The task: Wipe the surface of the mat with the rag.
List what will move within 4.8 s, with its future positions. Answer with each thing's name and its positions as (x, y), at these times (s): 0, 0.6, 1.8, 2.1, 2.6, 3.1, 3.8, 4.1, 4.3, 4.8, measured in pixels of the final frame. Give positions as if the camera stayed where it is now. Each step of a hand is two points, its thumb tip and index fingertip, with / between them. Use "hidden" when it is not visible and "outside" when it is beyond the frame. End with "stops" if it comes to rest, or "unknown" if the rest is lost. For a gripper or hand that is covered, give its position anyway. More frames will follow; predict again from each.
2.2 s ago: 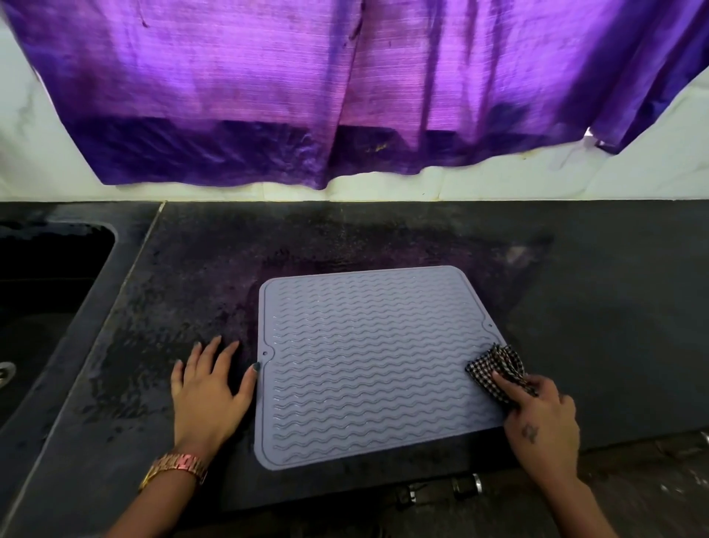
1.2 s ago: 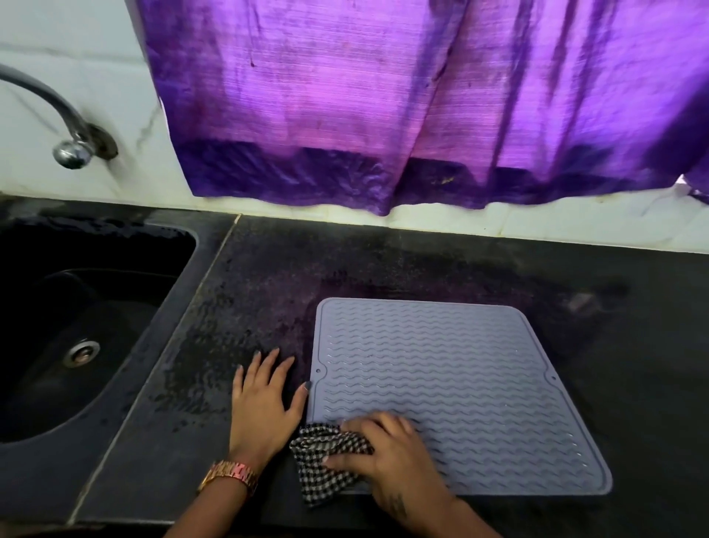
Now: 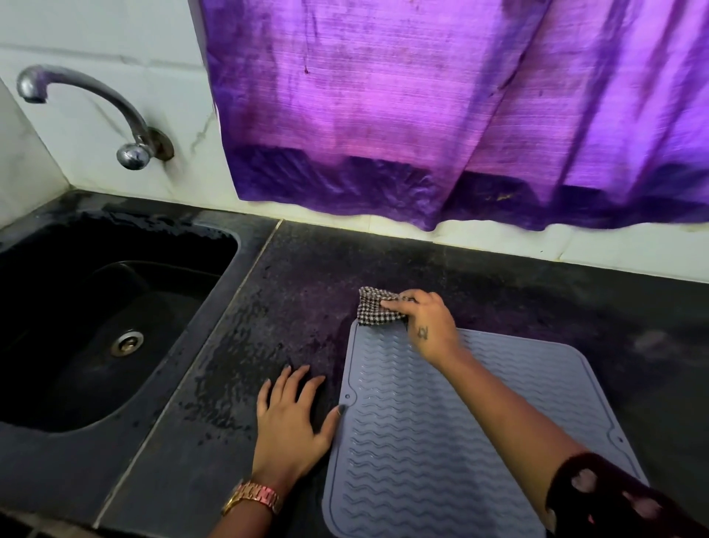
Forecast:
black and white checkered rag: (378, 306) (381, 379) (455, 326) (567, 352) (631, 472) (484, 509) (357, 441) (361, 345) (362, 322) (376, 322)
left hand: (339, 404)/(324, 379) (339, 405)/(324, 378) (339, 407)/(324, 380) (338, 407)/(322, 380) (338, 408)/(320, 377) (335, 413)/(320, 371) (324, 402)/(323, 373) (326, 396)/(322, 370) (328, 397)/(322, 369) (332, 398)/(320, 369)
right hand: (414, 317)/(386, 298) (409, 393)/(381, 372) (476, 348)/(454, 318) (579, 377)/(563, 343) (648, 537)/(627, 477) outside/(470, 524) (381, 441)/(353, 432) (385, 348)/(362, 331) (392, 327)/(365, 306) (393, 323)/(381, 309)

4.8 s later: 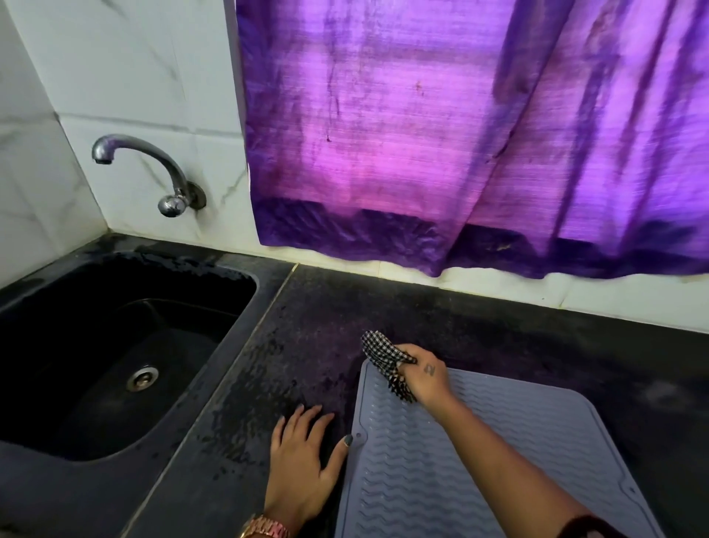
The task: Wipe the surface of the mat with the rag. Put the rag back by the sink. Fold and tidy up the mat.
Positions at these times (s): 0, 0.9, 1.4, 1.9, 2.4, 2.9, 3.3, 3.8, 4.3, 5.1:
black and white checkered rag: (387, 362) (307, 213) (221, 199) (131, 241) (99, 247) (95, 239) (98, 240) stops
left hand: (344, 435)/(333, 407) (309, 227)/(295, 186) (215, 231)/(194, 162) (124, 264)/(111, 228) (84, 264)/(82, 239) (85, 247)/(72, 231) (90, 248)/(78, 239) (81, 229)/(70, 223) (154, 260)/(144, 250) (385, 411)/(370, 389)
right hand: (402, 363)/(391, 350) (305, 208)/(297, 202) (214, 191)/(203, 191) (136, 236)/(120, 234) (112, 254)/(118, 240) (106, 247)/(106, 238) (105, 252)/(110, 241) (96, 226)/(111, 223) (198, 274)/(203, 265) (456, 441)/(453, 425)

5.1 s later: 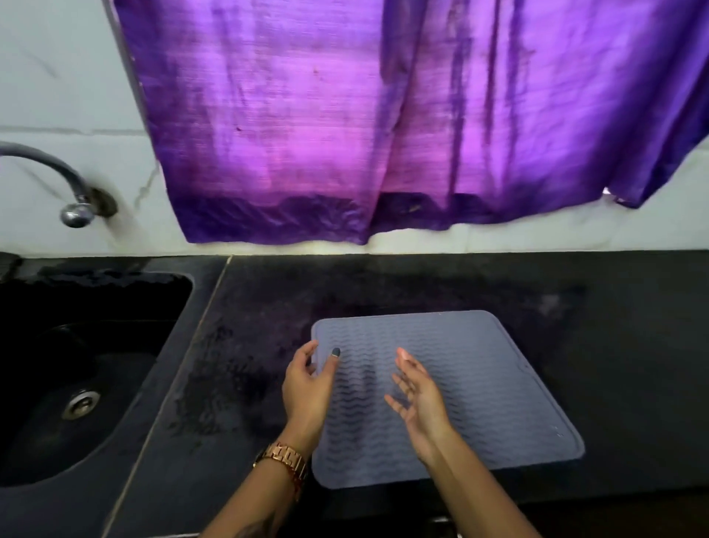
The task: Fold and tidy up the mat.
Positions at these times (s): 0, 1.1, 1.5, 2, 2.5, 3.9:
grey silicone drying mat: (430, 390) (413, 397) (381, 399) (375, 392) (371, 396) (279, 383)
left hand: (336, 351)/(320, 339) (323, 385)/(313, 380) (313, 394)/(314, 384) (307, 392)/(315, 381) (320, 378)/(316, 381) (264, 429)/(244, 440)
right hand: (396, 359)/(392, 349) (521, 370)/(522, 377) (391, 358)/(395, 345) (321, 390)/(321, 371) (394, 357)/(403, 344) (298, 333)/(277, 322)

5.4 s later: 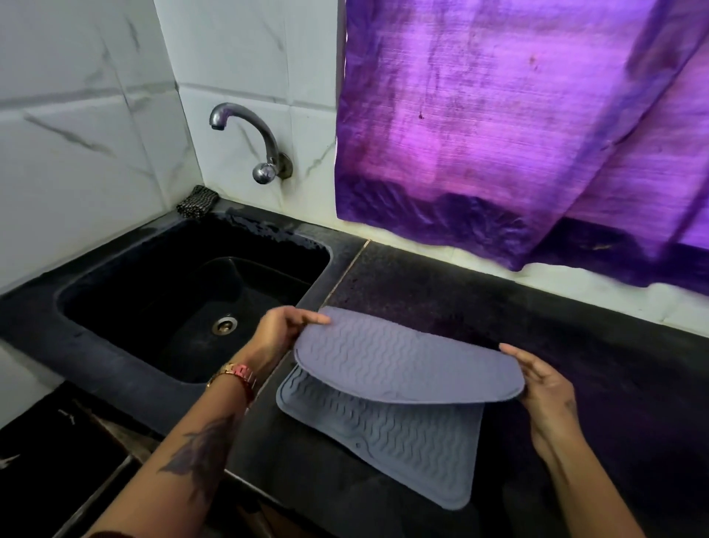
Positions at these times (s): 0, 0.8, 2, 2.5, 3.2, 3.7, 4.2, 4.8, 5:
grey silicone drying mat: (399, 394) (414, 343) (404, 331) (404, 321) (397, 337) (391, 348) (387, 338) (386, 348) (388, 346)
left hand: (303, 323)/(331, 325) (350, 265)/(356, 262) (353, 275)/(347, 278) (345, 277)/(345, 279) (341, 293)/(332, 300) (334, 327)/(328, 323) (323, 320)/(315, 327) (301, 350)/(291, 362) (298, 351)/(290, 361)
right hand: (504, 368)/(501, 348) (504, 308)/(504, 308) (462, 324)/(474, 325) (480, 314)/(479, 319) (450, 354)/(462, 351) (434, 395)/(454, 370) (452, 370)/(463, 356) (453, 405)/(462, 388) (460, 401)/(468, 384)

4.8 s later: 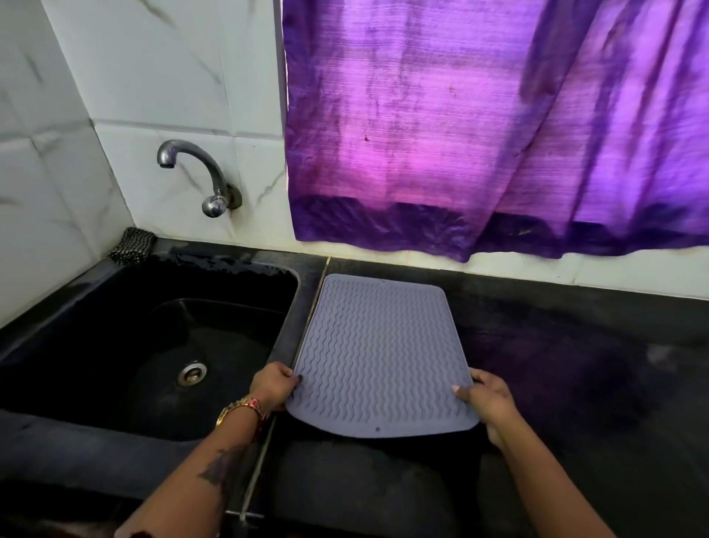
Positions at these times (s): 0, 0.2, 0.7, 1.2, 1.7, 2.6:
left hand: (300, 376)/(294, 390) (298, 378)/(294, 389) (297, 381)/(289, 378) (300, 378)/(290, 369) (318, 357)/(312, 344) (326, 349)/(318, 327)
right hand: (452, 388)/(454, 371) (457, 383)/(458, 367) (464, 408)/(465, 386) (452, 386)/(462, 368) (444, 336)/(455, 318) (448, 326)/(447, 314)

